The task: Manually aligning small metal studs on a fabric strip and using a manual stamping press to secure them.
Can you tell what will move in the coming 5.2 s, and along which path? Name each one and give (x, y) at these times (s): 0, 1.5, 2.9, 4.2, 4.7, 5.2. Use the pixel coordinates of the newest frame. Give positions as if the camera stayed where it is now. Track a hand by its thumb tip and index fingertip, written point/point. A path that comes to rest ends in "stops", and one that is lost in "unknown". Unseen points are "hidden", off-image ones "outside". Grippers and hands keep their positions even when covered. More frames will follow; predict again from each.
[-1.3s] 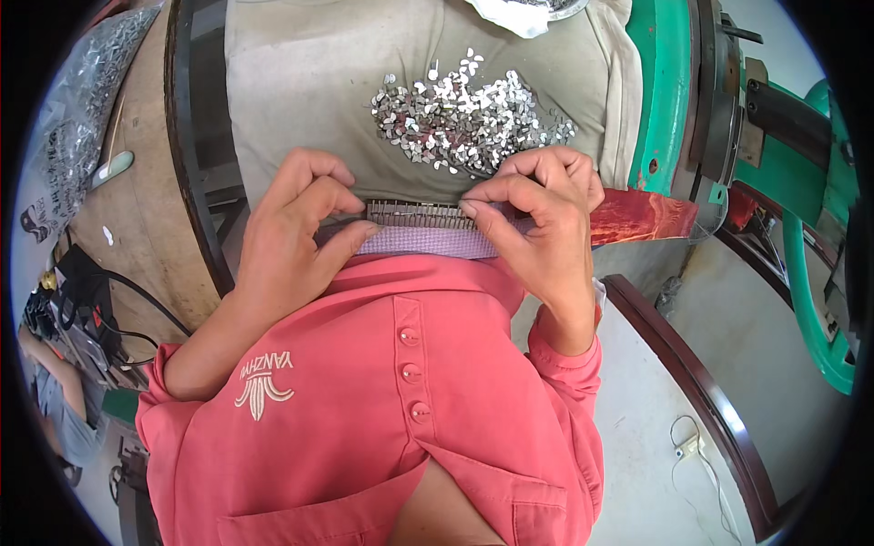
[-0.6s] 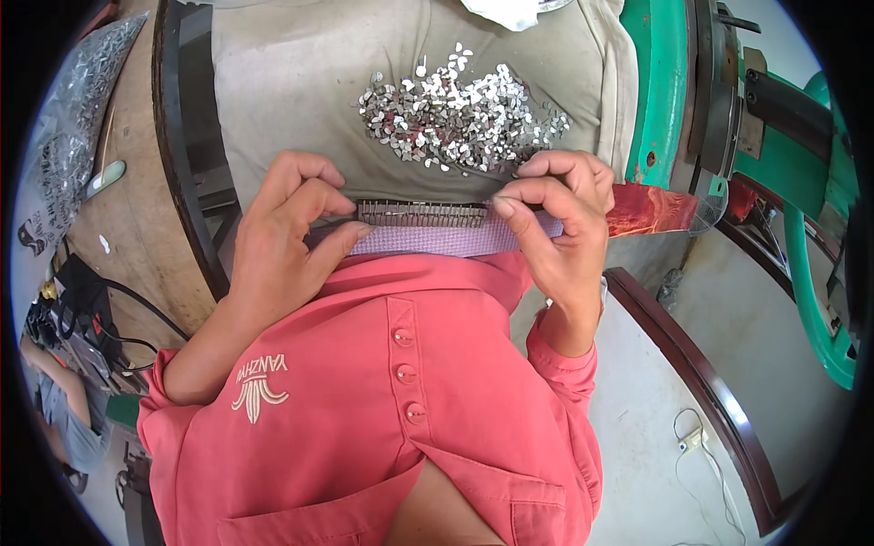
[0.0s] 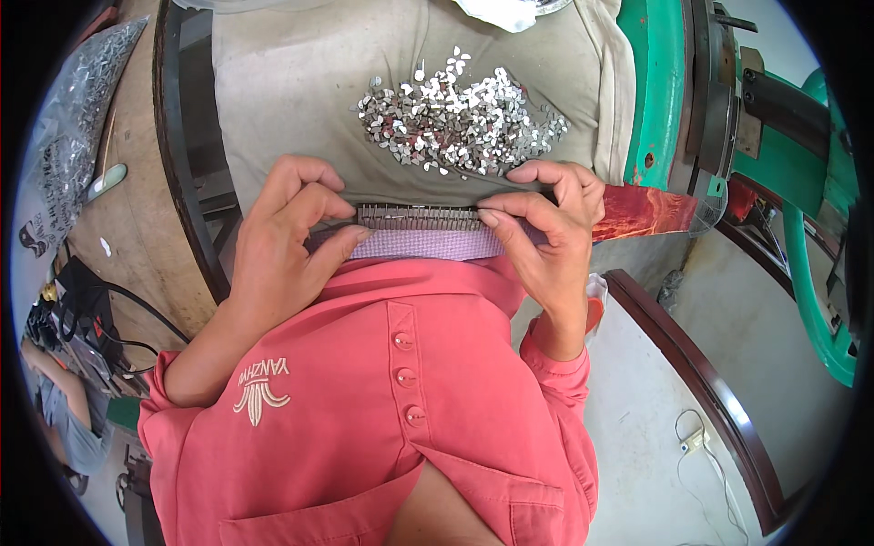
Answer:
slotted metal jig bar: (414, 217) (390, 215) (405, 218) (395, 215) (385, 216) (406, 215)
left hand: (350, 235)/(334, 218) (365, 242)/(348, 219) (363, 241)/(346, 220) (359, 241)/(361, 210) (356, 236)/(342, 209) (357, 235)/(345, 205)
right hand: (484, 218)/(491, 208) (425, 228)/(429, 217) (419, 183)/(417, 172) (431, 228)/(429, 221) (417, 219)/(415, 212) (441, 217)/(435, 207)

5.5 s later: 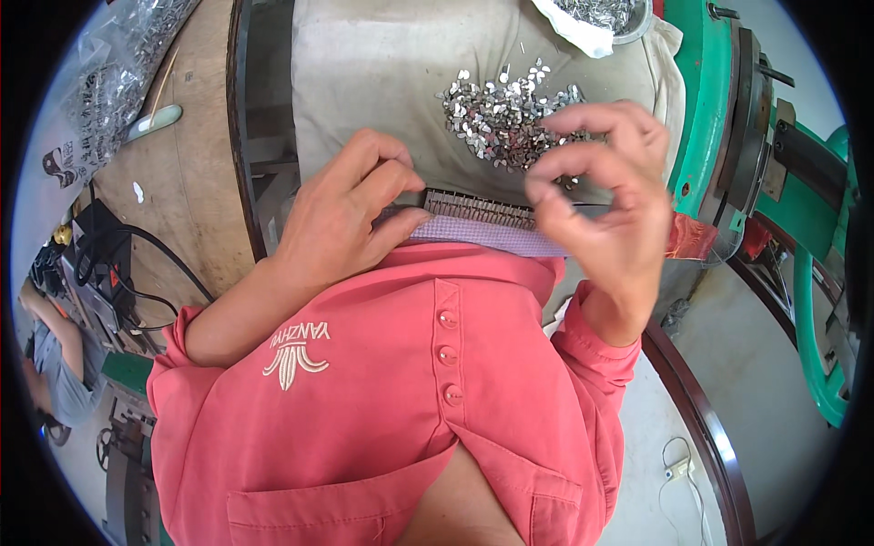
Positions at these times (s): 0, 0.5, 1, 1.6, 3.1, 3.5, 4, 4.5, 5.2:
flat dark metal cover bar: (593, 212) (593, 212) (593, 212) (593, 212) (593, 212) (593, 212) (590, 212) (589, 216) (590, 231)
left hand: (412, 220)/(406, 189) (413, 218)/(411, 186) (407, 219)/(410, 194) (402, 220)/(406, 193) (418, 207)/(422, 175) stops
right hand: (544, 189)/(545, 176) (658, 126)/(671, 124) (550, 477)/(550, 477) (535, 252)/(559, 224) (526, 223)/(547, 208) (565, 231)/(588, 217) (598, 231)/(622, 209) (587, 232)/(612, 208) (590, 250)/(611, 235)

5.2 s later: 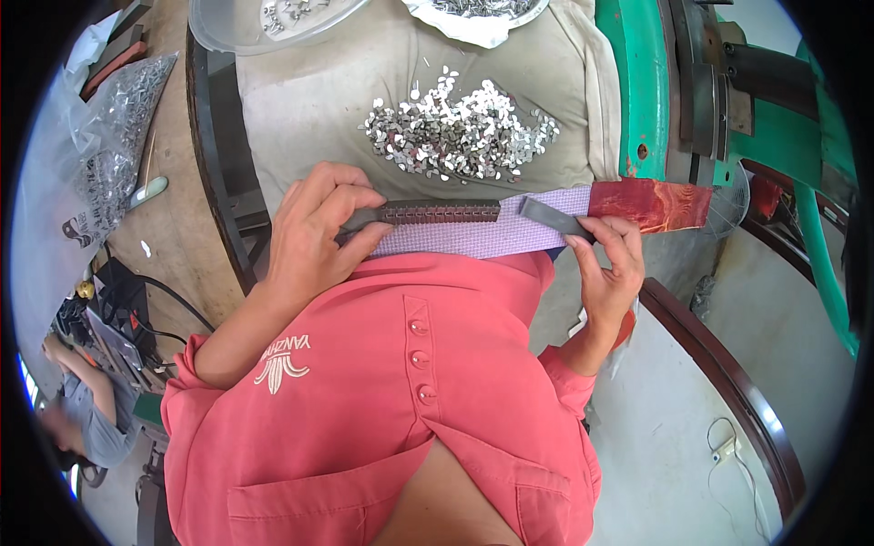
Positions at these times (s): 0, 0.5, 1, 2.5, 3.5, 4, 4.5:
slotted metal jig bar: (426, 212) (414, 211) (419, 218) (434, 202) (696, 181) (700, 122) (705, 116)
flat dark metal cover bar: (557, 220) (487, 209) (426, 211) (439, 195) (704, 188) (705, 113) (706, 106)
left hand: (377, 232)/(372, 203) (375, 229)/(368, 201) (373, 213)/(361, 212) (376, 208)/(383, 180) (710, 136)/(708, 132) (672, 159)/(700, 151) (667, 153)/(704, 145)
right hand: (566, 240)/(582, 220) (511, 228)/(526, 203) (468, 227)/(473, 201) (487, 216)/(499, 193) (685, 219)/(703, 223) (682, 172)/(700, 168) (708, 125)/(709, 109)

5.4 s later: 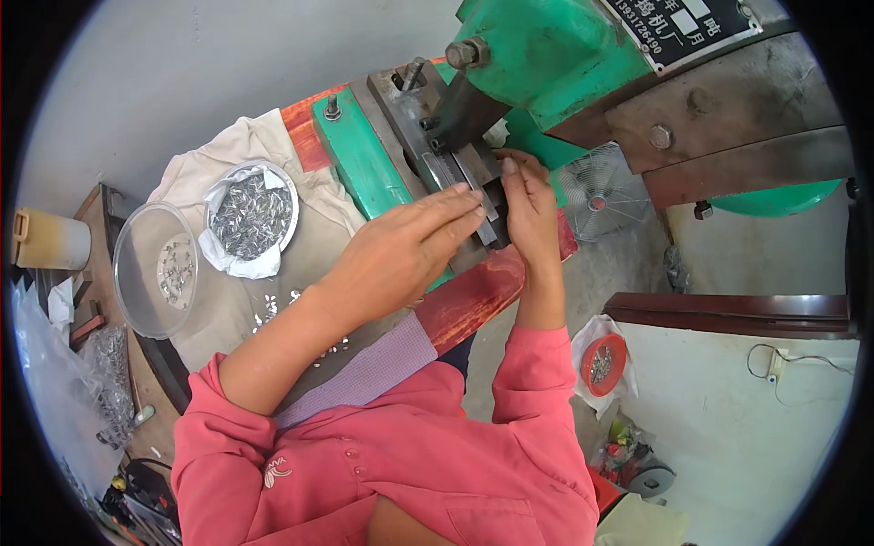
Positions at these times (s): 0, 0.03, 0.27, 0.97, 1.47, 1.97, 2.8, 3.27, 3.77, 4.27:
slotted metal jig bar: (462, 188) (459, 188) (462, 198) (465, 195) (451, 164) (450, 160) stops
flat dark metal cover bar: (453, 182) (452, 180) (458, 195) (465, 190) (452, 160) (450, 156) stops
green press handwheel: (772, 195) (772, 195) (772, 195) (761, 198) (766, 202) (769, 205) (779, 213) (767, 216) (744, 188) (754, 196)
left hand: (446, 251)/(482, 211) (443, 250)/(477, 208) (434, 237)/(433, 161) (459, 234)/(422, 150) (456, 195)/(417, 118) (457, 188)/(416, 111) (461, 187)/(416, 113) (455, 187)/(412, 111) (456, 180)/(416, 104) (457, 184)/(418, 104)
right hand: (496, 170)/(486, 164) (505, 170)/(491, 165) (630, 205)/(634, 192) (789, 206)/(781, 177) unknown

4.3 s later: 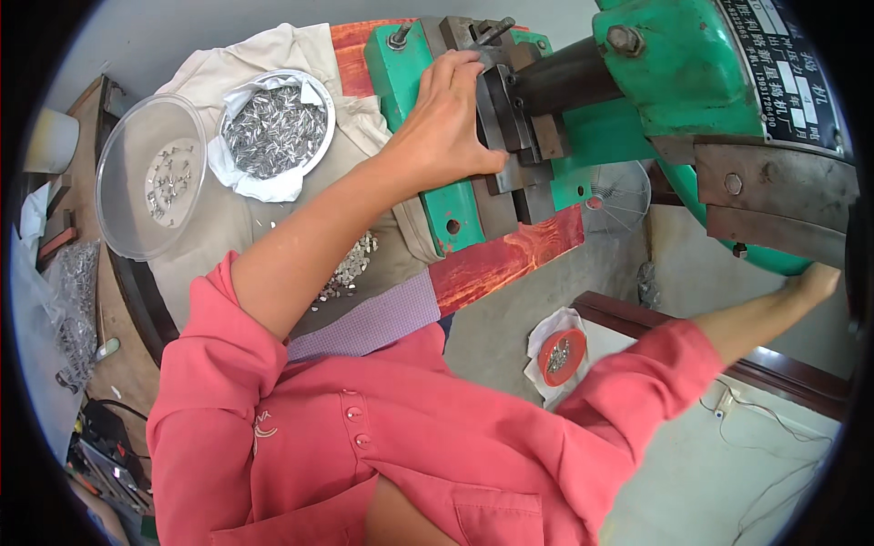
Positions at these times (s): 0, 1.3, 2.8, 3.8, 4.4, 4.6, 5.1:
slotted metal jig bar: (492, 123) (498, 151) (527, 140) (292, 180) (148, 113) (267, 229) (312, 341)
flat dark metal cover bar: (492, 119) (500, 147) (527, 139) (286, 181) (299, 220) (401, 300) (432, 273)
green press handwheel: (765, 254) (771, 262) (539, 221) stops
left hand: (495, 152)/(478, 62) (482, 181)/(466, 93) (498, 164)/(506, 98) (214, 222)/(237, 175) (136, 168)/(145, 134) (221, 281)/(244, 260) (290, 352)/(285, 346)
right hand: (835, 251)/(827, 234) (838, 262)/(830, 242) (529, 194)/(536, 197) (340, 197)/(341, 147) (339, 200)/(336, 188) (439, 275)/(435, 273) (451, 273)/(466, 257)

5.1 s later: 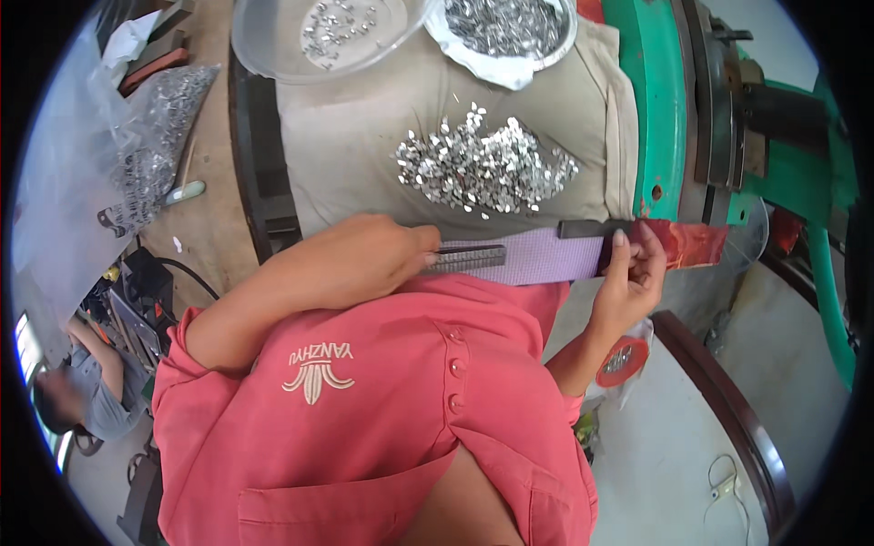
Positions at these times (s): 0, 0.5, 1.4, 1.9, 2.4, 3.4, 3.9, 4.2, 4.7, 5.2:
slotted metal jig bar: (453, 258) (424, 265) (453, 255) (453, 255) (453, 255) (453, 255) (453, 255) (462, 257) (457, 259) (442, 242)
left hand: (429, 264)/(418, 255) (391, 283)/(374, 254) (415, 252)/(418, 232) (437, 197)/(446, 184) (410, 209)/(412, 199) (407, 241)/(427, 208) (400, 246)/(408, 233) (414, 269)/(422, 242) (410, 273)/(424, 250) (401, 255)/(413, 232)
right hand: (614, 237)/(633, 226) (476, 267)/(480, 253) (491, 235)/(494, 225) (480, 207)/(483, 197) (479, 219)/(480, 211) (465, 228)/(465, 223) (481, 240)/(483, 234) (536, 99)/(540, 89) (491, 280)/(489, 247) (487, 260)/(484, 232)

